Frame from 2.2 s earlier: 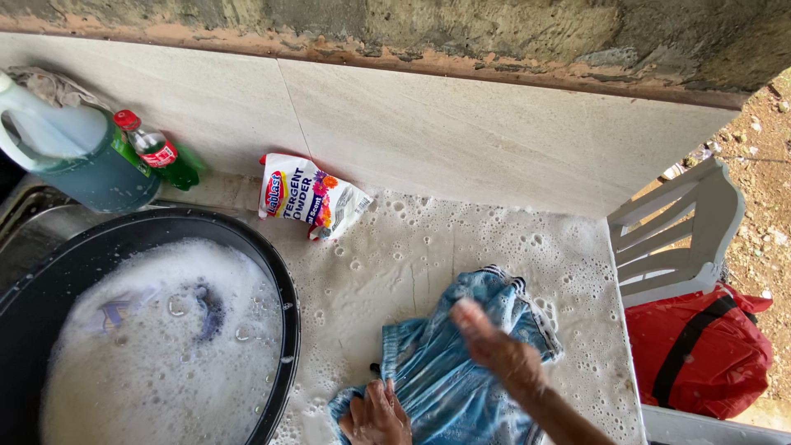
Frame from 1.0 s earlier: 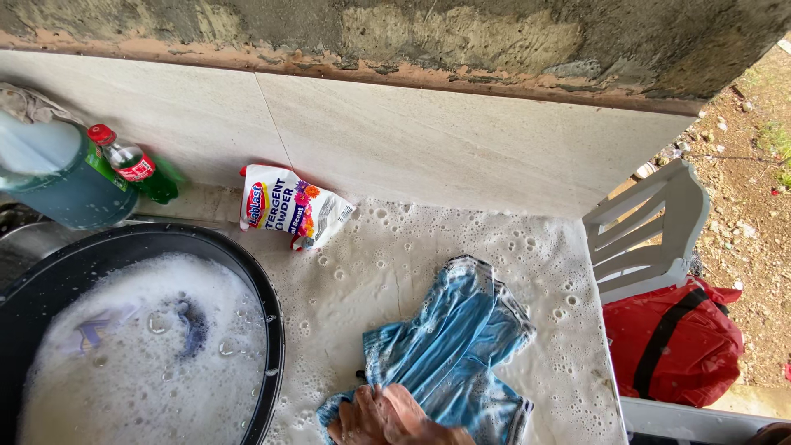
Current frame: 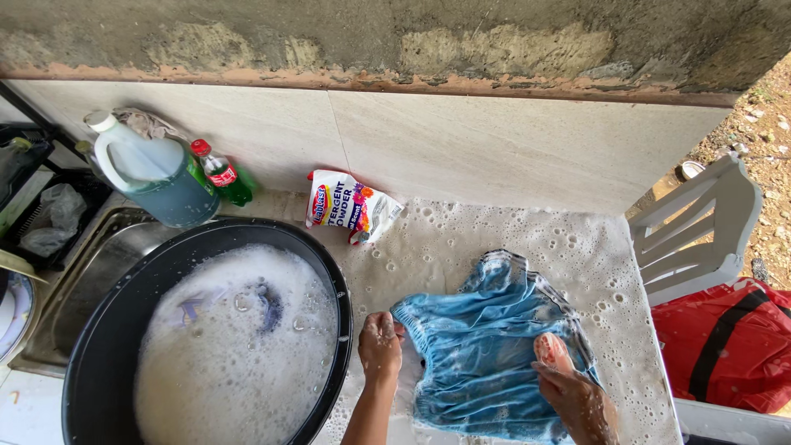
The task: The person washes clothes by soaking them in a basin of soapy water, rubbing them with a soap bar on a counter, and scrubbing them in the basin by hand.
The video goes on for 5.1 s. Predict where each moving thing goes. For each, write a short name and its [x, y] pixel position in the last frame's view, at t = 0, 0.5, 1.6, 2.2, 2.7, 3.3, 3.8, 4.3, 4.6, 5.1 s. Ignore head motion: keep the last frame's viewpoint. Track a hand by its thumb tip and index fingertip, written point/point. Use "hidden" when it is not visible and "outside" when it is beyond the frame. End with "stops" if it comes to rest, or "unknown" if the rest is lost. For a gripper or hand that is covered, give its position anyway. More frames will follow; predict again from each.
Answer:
blue shorts: [492, 352] [499, 345] [486, 356] [482, 356] [482, 353] [474, 340] [470, 340] [483, 324] [477, 329] [504, 306]
orange scrub brush: [554, 357] [442, 349] [554, 388] [582, 391] [588, 360] [507, 303] [471, 287] [454, 301] [601, 314] outside
left hand: [390, 319]/[392, 325] [425, 363]/[420, 362] [418, 375]/[412, 373] [417, 378]/[410, 377] [417, 379]/[411, 383] [417, 368]/[410, 375] [413, 366]/[406, 369] [420, 372]/[414, 370] [412, 370]/[407, 373] [513, 355]/[505, 365]
right hand: [541, 381]/[538, 366] [454, 369]/[454, 349] [523, 399]/[525, 375] [551, 406]/[554, 387] [561, 384]/[561, 361] [521, 335]/[504, 325] [493, 328]/[470, 311] [473, 338]/[451, 323] [575, 336]/[576, 323] [488, 397]/[526, 350]

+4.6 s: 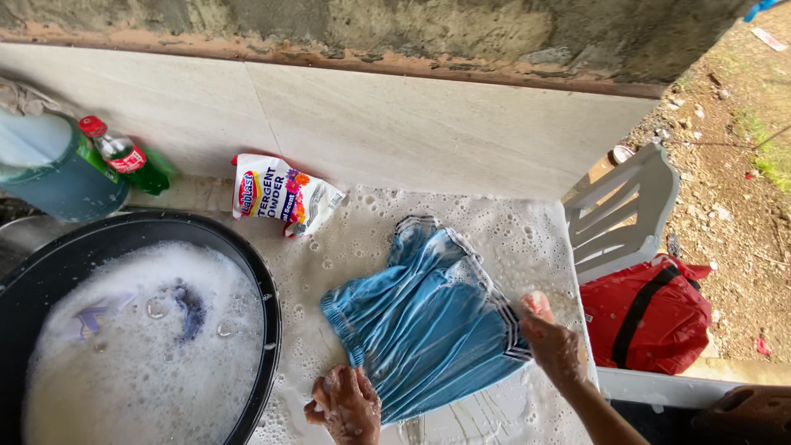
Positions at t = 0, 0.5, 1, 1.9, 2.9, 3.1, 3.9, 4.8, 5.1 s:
blue shorts: [424, 324] [447, 304] [459, 342] [415, 404] [404, 327] [431, 312] [426, 341] [410, 337] [445, 243]
orange scrub brush: [538, 313] outside stops
left hand: [358, 373]/[353, 377] [456, 354]/[449, 365] [445, 325]/[438, 308] [366, 302]/[398, 331] [360, 251]/[418, 280] [365, 304]/[400, 272] [430, 315]/[451, 314] [380, 298]/[378, 303] [341, 183]/[337, 193]
right hand: [517, 324]/[519, 311] [432, 400]/[469, 350] [502, 353]/[492, 354] [454, 352]/[414, 365] [432, 302]/[393, 323] [531, 254]/[447, 252] [430, 332]/[407, 335] [522, 288]/[455, 290] [588, 187]/[570, 166]

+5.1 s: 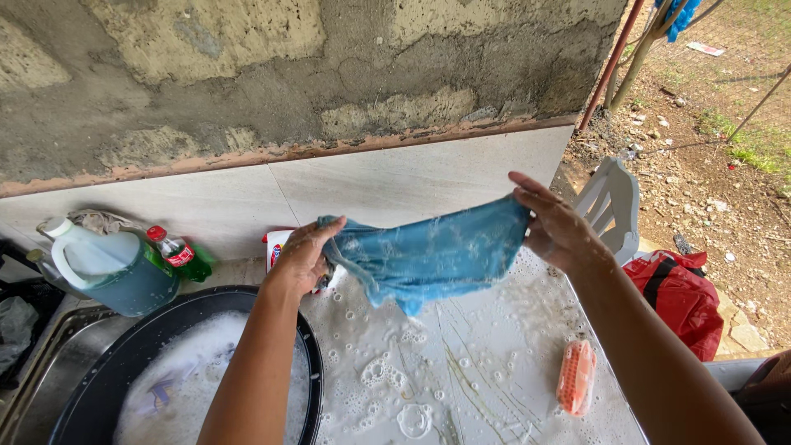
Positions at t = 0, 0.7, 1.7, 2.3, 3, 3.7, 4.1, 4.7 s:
blue shorts: [426, 257] [426, 315] [417, 337] [409, 324] [422, 338] [440, 378] [430, 338] [427, 353]
orange scrub brush: [576, 377] [553, 349] [421, 289] [416, 247] [489, 329] [381, 344] [359, 378] [397, 255]
left hand: [343, 226]/[342, 235] [389, 373]/[372, 363] [374, 391]/[360, 382] [374, 388]/[361, 381] [377, 397]/[364, 390] [368, 398]/[361, 408] [366, 400]/[363, 406] [377, 386]/[359, 389]
right hand: [516, 196]/[507, 185] [530, 376]/[552, 331] [432, 305]/[408, 302] [439, 268]/[423, 251] [492, 356]/[489, 338] [392, 351]/[391, 347] [406, 342]/[385, 343] [406, 287]/[404, 269]

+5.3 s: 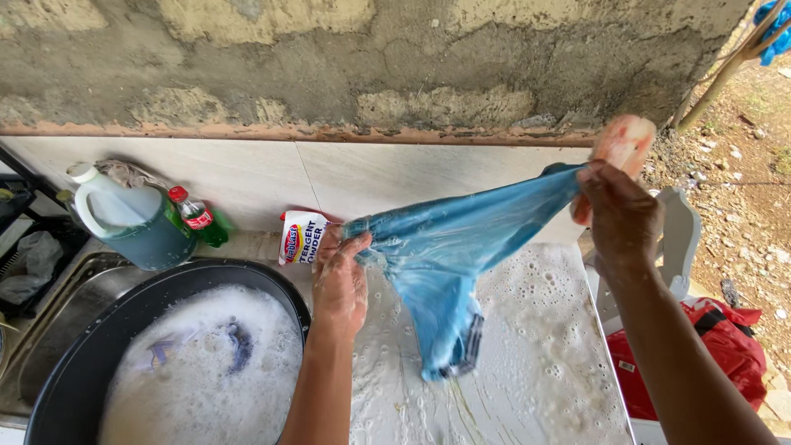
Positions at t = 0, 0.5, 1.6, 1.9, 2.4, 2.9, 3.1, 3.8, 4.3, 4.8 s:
blue shorts: [442, 253] [417, 378] [413, 347] [410, 348] [398, 355] [405, 355] [411, 352] [413, 359] [417, 359] [415, 350]
orange scrub brush: [617, 158] [512, 381] [381, 419] [417, 275] [360, 277] [468, 300] [410, 438] [506, 366] [538, 375] [520, 374]
left hand: [367, 248]/[356, 245] [377, 423]/[372, 431] [370, 426]/[346, 414] [368, 418]/[345, 401] [365, 411]/[341, 397] [369, 428]/[348, 410] [370, 428]/[351, 412] [373, 426]/[354, 408] [387, 432]/[365, 408] [394, 427]/[404, 403]
right hand: [583, 185]/[576, 178] [498, 398]/[496, 389] [425, 373]/[415, 370] [413, 312]/[414, 277] [363, 302]/[366, 286] [489, 306]/[467, 292] [482, 396]/[457, 392] [532, 379]/[494, 369] [502, 397]/[522, 356] [408, 401]/[407, 390]

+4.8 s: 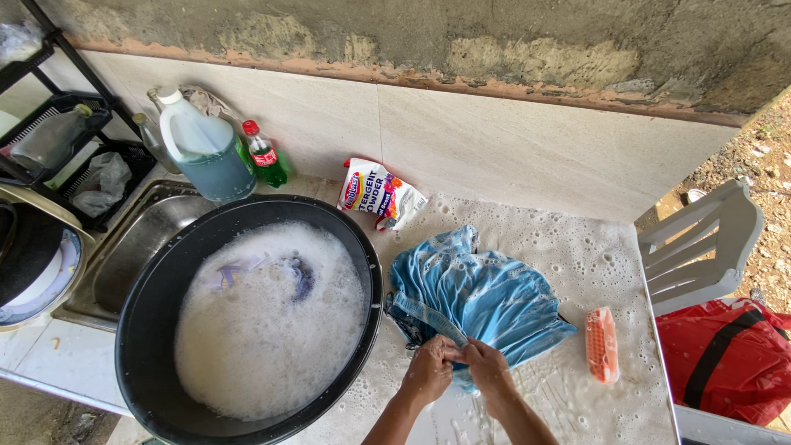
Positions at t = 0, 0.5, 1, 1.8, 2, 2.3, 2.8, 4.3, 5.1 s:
blue shorts: [476, 303] [493, 316] [434, 351] [467, 333] [449, 325] [411, 263] [288, 301] [257, 295] [228, 352]
left hand: [451, 369]/[461, 349] [496, 310]/[480, 284] [472, 266]/[455, 289] [492, 259]/[481, 257] [463, 241]/[436, 240] [368, 267]/[358, 261] [246, 266]/[256, 254] [209, 274]/[209, 260] [285, 294]/[280, 313]
right hand: [466, 347]/[463, 339] [597, 278]/[580, 270] [472, 305]/[436, 316] [480, 298]/[486, 302] [461, 305]/[472, 302] [449, 241]/[432, 239] [288, 301]/[292, 297] [284, 264]/[286, 251] [236, 342]/[243, 294]

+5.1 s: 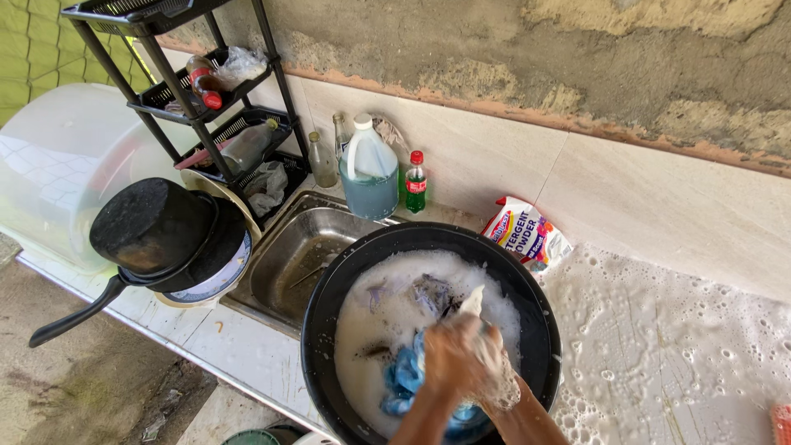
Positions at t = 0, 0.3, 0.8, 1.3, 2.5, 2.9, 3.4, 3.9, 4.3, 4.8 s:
blue shorts: [420, 377] [422, 369] [438, 379] [432, 382] [457, 372] [453, 354] [454, 348] [494, 326] [424, 327] [462, 349]
left hand: [488, 331]/[478, 349] [471, 324]/[469, 331] [471, 327]/[465, 319] [429, 285]/[419, 303] [467, 304]/[451, 320] [461, 268]/[444, 269] [446, 283]/[436, 287] [460, 278]/[455, 295] [518, 267]/[504, 269] [460, 252]/[447, 275]
right hand: [426, 368]/[430, 321] [427, 372]/[430, 334] [440, 320]/[443, 300] [433, 428]/[417, 381] [483, 302]/[467, 297] [490, 304]/[471, 303] [480, 337]/[469, 345] [532, 272]/[516, 281] [481, 280]/[474, 286] [462, 333]/[471, 330]

